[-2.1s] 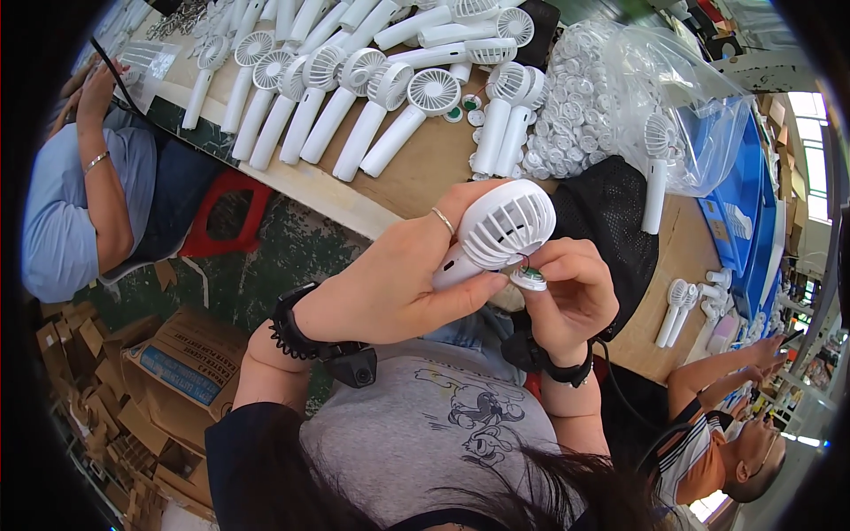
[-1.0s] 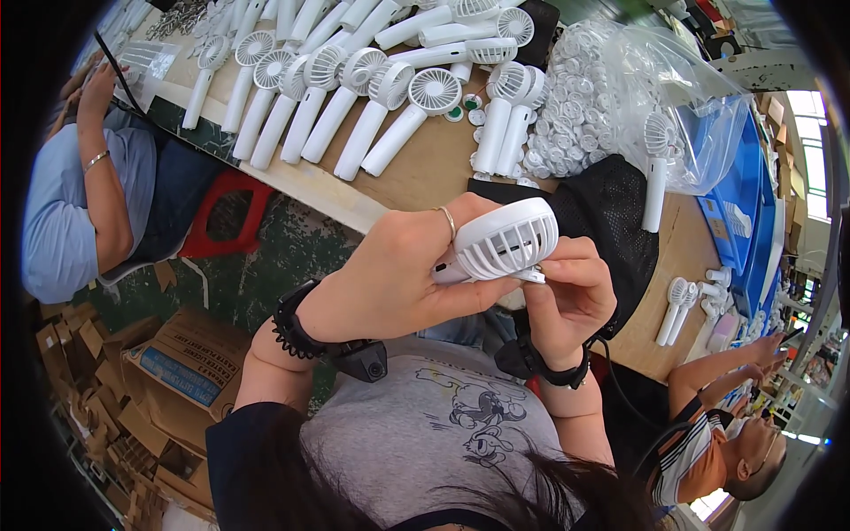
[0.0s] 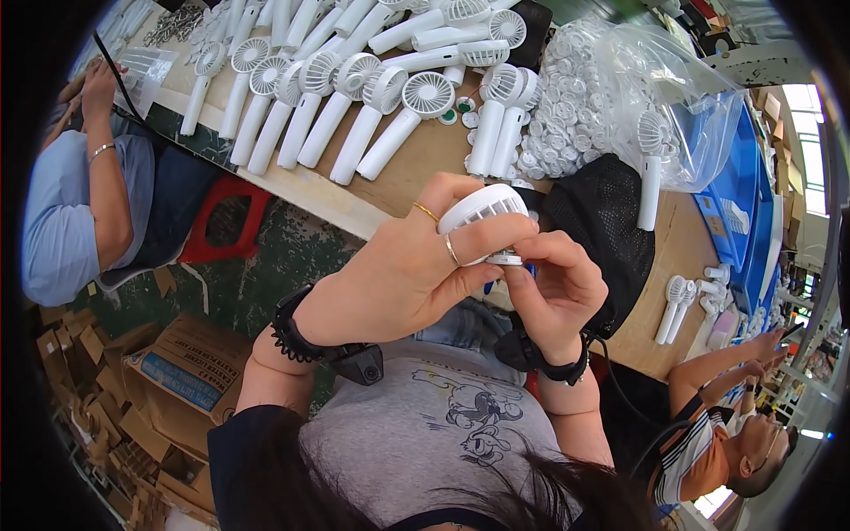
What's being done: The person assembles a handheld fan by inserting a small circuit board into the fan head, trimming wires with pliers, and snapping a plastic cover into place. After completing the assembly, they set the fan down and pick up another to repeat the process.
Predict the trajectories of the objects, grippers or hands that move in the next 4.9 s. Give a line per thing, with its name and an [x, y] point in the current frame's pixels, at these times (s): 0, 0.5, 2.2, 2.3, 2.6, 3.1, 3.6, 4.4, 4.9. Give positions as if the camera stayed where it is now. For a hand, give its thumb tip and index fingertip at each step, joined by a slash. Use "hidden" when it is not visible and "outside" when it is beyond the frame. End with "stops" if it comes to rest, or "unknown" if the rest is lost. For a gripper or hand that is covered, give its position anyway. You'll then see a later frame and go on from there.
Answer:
white handheld fan: [481, 215] [478, 227] [431, 211] [432, 211] [430, 221] [443, 228] stops
round white cap with green circuit board: [503, 259] [523, 263] [464, 272] [464, 273] [464, 286] [474, 290] [477, 294] [479, 289] [479, 287]
blue-handled cutting pliers: hidden [499, 270] [497, 260] [501, 261] [560, 298] [525, 300] stops
left hand: [493, 276]/[533, 229] [495, 285]/[523, 247] [446, 288]/[469, 259] [445, 288]/[470, 259] [445, 286]/[465, 268] [443, 294]/[473, 273] [454, 293]/[472, 274] [451, 284]/[478, 275] [455, 284]/[480, 272]
right hand: [505, 266]/[523, 246] [513, 270]/[528, 247] [511, 283]/[511, 238] [514, 284]/[513, 238] [552, 304]/[553, 250] [537, 312]/[532, 245] [545, 312]/[536, 246] [559, 311]/[546, 253] [556, 309]/[542, 256]

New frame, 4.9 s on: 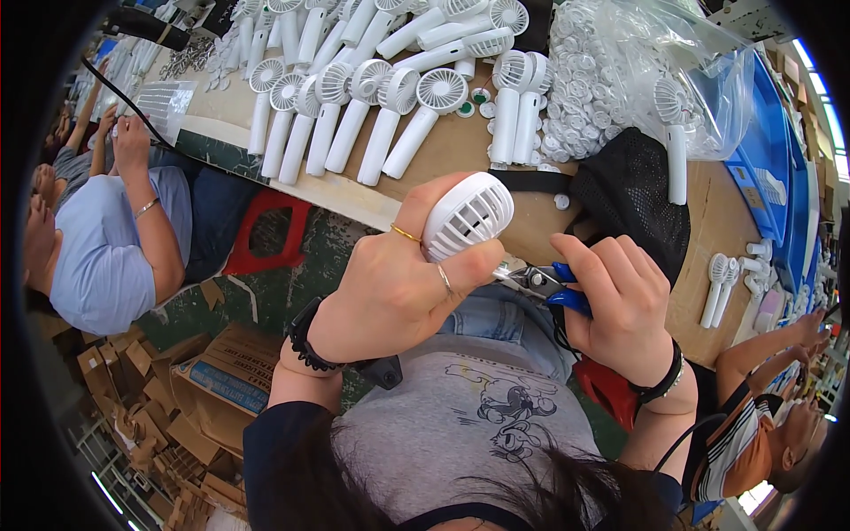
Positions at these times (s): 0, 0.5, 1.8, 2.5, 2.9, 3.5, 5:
white handheld fan: [465, 220] [467, 222] [476, 225] [487, 224] [488, 214] [442, 218] [454, 242]
round white cap with green circuit board: [501, 272] [501, 274] [507, 277] [512, 285] [497, 273] [462, 220] [457, 184]
blue-handled cutting pliers: [551, 284] [552, 283] [552, 282] [565, 286] [587, 275] [568, 252] [522, 149]
left hand: [477, 271]/[499, 256] [471, 276]/[504, 257] [472, 272]/[502, 260] [489, 278]/[515, 263] [492, 292]/[503, 264] [460, 239]/[474, 216] [443, 174]/[476, 198]
right hand: [586, 293]/[565, 237] [589, 288]/[564, 227] [583, 285]/[569, 237] [592, 287]/[574, 251] [587, 283]/[583, 244] [571, 272]/[564, 226] [491, 171]/[501, 179]

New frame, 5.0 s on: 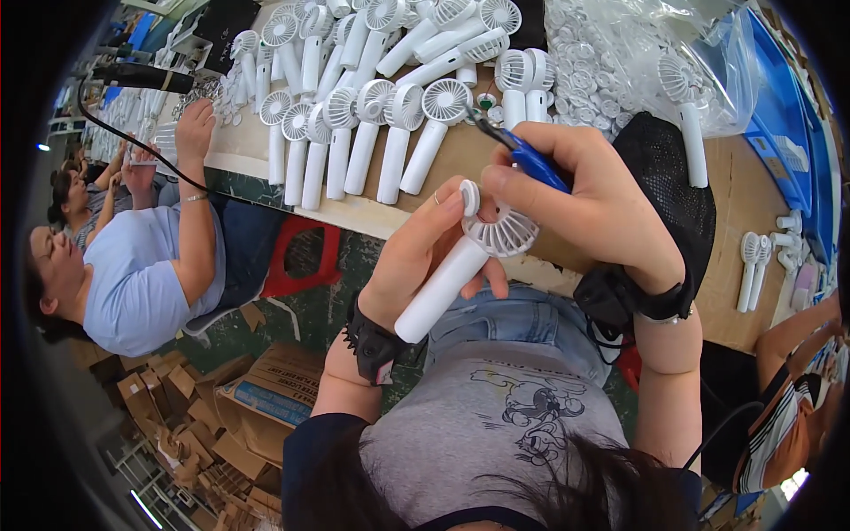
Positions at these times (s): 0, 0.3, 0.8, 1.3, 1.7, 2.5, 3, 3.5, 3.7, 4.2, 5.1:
white handheld fan: [471, 256] [468, 260] [461, 268] [473, 254] [473, 253] [457, 197] [488, 233] [497, 237] [501, 236] [504, 234] [505, 248]
round white cap with green circuit board: [469, 198] [449, 207] [437, 216] [457, 292] [460, 291] [483, 234] [523, 277] [518, 287] [518, 271] [522, 260] [517, 275]
blue-handled cutting pliers: [526, 157] [583, 157] [577, 180] [537, 268] [536, 259] [534, 235] [564, 214] stops
left hand: [453, 190]/[490, 209] [425, 194]/[470, 229] [424, 201]/[459, 239] [456, 284]/[478, 287] [458, 287]/[482, 286] [465, 239]/[480, 223] [493, 272]/[496, 186] [497, 267]/[493, 180] [498, 266]/[496, 182] [506, 273]/[501, 185] [504, 289]/[493, 200]
right hand: [496, 184]/[510, 189] [548, 187]/[540, 189] [549, 203]/[545, 197] [514, 268]/[507, 236] [500, 260]/[494, 220] [528, 251]/[527, 208] [532, 277]/[528, 258] [527, 293]/[530, 284] [528, 283]/[533, 267] [538, 266]/[538, 249] [528, 286]/[548, 272]

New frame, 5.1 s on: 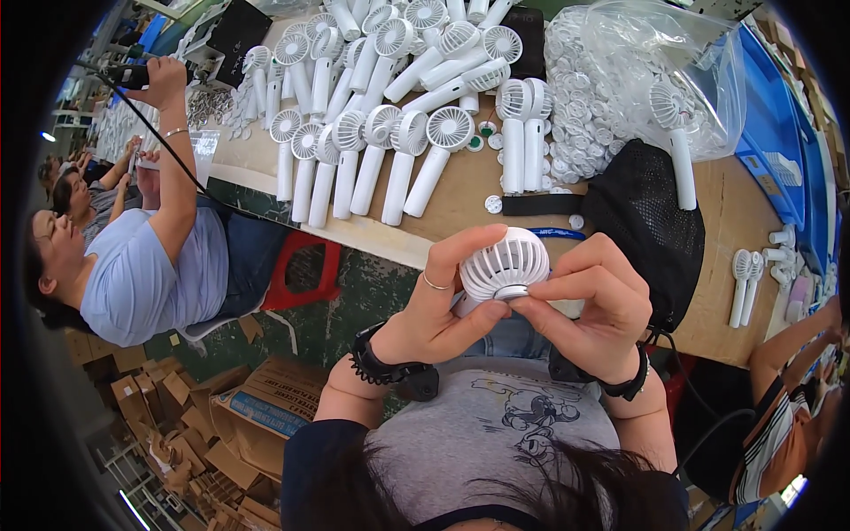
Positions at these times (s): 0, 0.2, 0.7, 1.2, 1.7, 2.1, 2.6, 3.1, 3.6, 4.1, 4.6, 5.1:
white handheld fan: [501, 267] [499, 271] [502, 268] [504, 268] [503, 267] [503, 267] [503, 272] [505, 270] [501, 248] [509, 228] [507, 233] [501, 239]
round white cap with green circuit board: [511, 292] [504, 299] [505, 293] [505, 293] [504, 292] [505, 290] [502, 301] [507, 297] [512, 264] [515, 241] [512, 244] [518, 234]
left hand: [500, 305]/[491, 224] [497, 313]/[487, 228] [495, 304]/[488, 223] [492, 299]/[488, 223] [491, 299]/[487, 221] [492, 298]/[483, 215] [491, 306]/[482, 224] [503, 304]/[489, 221] [507, 245]/[501, 190] [506, 241]/[505, 192] [505, 250]/[500, 205] [503, 253]/[508, 208]
right hand: [522, 302]/[539, 289] [520, 309]/[535, 299] [524, 305]/[534, 296] [520, 306]/[530, 296] [513, 309]/[533, 294] [513, 308]/[533, 294] [508, 315]/[532, 307] [519, 288]/[531, 239] [519, 242]/[515, 204] [522, 245]/[522, 188] [517, 253]/[519, 198] [525, 246]/[521, 193]

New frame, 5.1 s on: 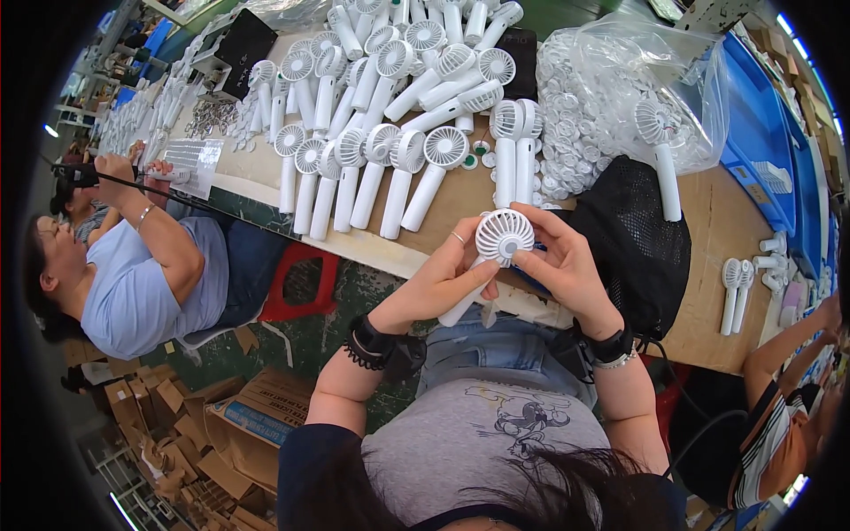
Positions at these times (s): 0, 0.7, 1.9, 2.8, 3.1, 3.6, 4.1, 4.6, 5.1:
white handheld fan: [493, 252] [506, 257] [503, 270] [503, 256] [501, 261] [496, 243] [501, 242] [499, 250] [507, 259]
round white cap with green circuit board: [509, 247] [521, 267] [525, 234] [501, 279] [500, 286] [501, 262] [512, 259] [513, 256] [516, 267]
left hand: [495, 265]/[500, 223] [499, 286]/[497, 234] [503, 269]/[518, 236] [494, 286]/[495, 229] [495, 289]/[492, 229] [492, 272]/[486, 218] [501, 269]/[489, 219] [505, 272]/[494, 226] [507, 287]/[494, 247]
right hand: [516, 258]/[512, 208] [508, 277]/[510, 219] [541, 255]/[525, 199] [507, 290]/[515, 214] [508, 293]/[514, 221] [508, 268]/[506, 209] [513, 260]/[511, 215] [513, 260]/[506, 219] [506, 280]/[503, 236]

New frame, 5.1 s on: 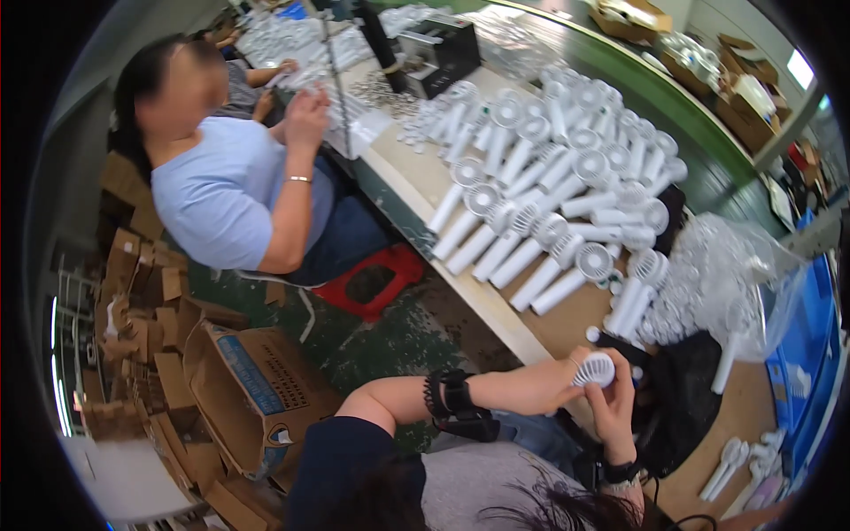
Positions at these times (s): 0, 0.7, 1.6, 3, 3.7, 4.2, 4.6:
white handheld fan: [592, 370] [590, 374] [589, 382] [588, 348] [610, 357] [605, 353] [598, 374]
round white cap with green circuit board: [595, 380] [597, 382] [591, 390] [596, 351] [612, 373] [616, 370] [612, 383]
left hand: [581, 391]/[585, 356] [589, 393]/[586, 361] [584, 396]/[582, 369] [590, 360]/[597, 340] [596, 380]/[611, 331] [597, 377]/[604, 332] [599, 390]/[609, 356]
right hand: [584, 386]/[598, 352] [593, 389]/[604, 353] [591, 398]/[607, 364] [601, 369]/[629, 332] [622, 382]/[661, 346] [618, 382]/[635, 363] [612, 387]/[621, 380]

